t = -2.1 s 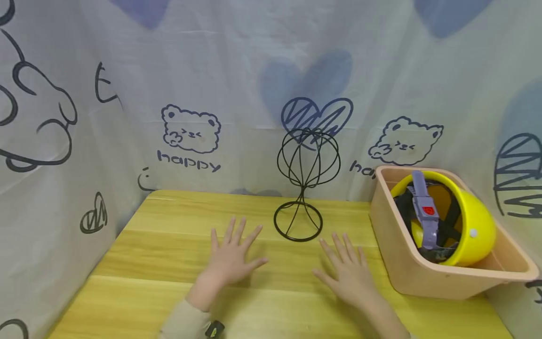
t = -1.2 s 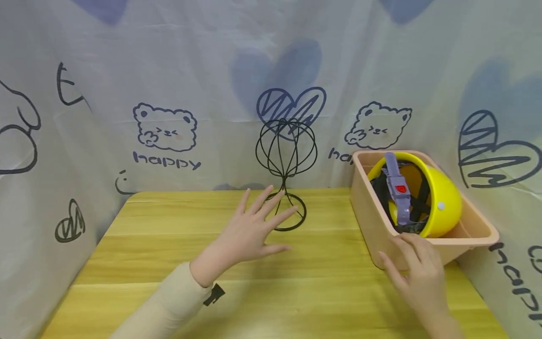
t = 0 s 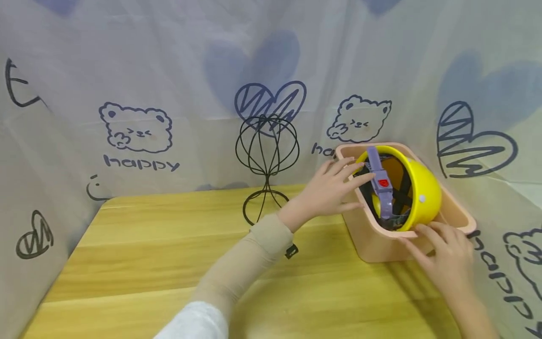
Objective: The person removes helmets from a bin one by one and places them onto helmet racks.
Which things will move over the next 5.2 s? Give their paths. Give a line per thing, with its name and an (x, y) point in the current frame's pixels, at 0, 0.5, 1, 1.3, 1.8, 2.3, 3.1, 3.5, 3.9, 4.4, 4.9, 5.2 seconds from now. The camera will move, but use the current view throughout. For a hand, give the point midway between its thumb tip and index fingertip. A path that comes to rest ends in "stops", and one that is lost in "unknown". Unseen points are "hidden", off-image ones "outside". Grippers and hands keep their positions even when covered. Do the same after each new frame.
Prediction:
yellow hard hat: (401, 188) (401, 188) (406, 191) (407, 191) (403, 188) (405, 185) (405, 163) (403, 155) (401, 144) (392, 135) (387, 130) (378, 122)
left hand: (361, 191) (382, 186) (390, 186) (392, 187) (391, 191) (388, 192) (388, 177) (386, 172) (380, 158) (369, 150) (357, 144) (347, 138)

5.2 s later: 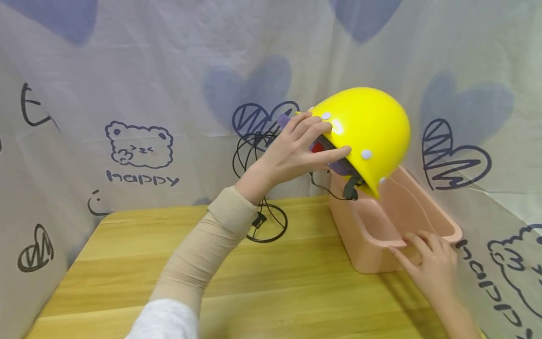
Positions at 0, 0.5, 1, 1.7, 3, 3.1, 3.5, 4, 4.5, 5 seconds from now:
yellow hard hat: (359, 136) (348, 126) (329, 109) (297, 98) (273, 121) (271, 122) (272, 128) (272, 134) (269, 143) (267, 148)
left hand: (334, 151) (324, 146) (309, 137) (283, 129) (262, 146) (262, 147) (263, 153) (265, 161) (262, 171) (260, 182)

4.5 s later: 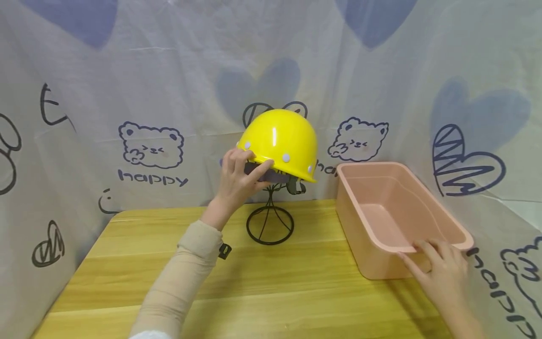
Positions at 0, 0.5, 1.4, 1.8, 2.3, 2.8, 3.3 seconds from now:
yellow hard hat: (279, 145) (276, 150) (274, 156) stops
left hand: (271, 173) (269, 184) (262, 202) (260, 203) (256, 203) (247, 206) (234, 220)
right hand: (400, 248) (399, 248) (399, 248) (399, 248) (399, 248) (396, 245) (388, 236)

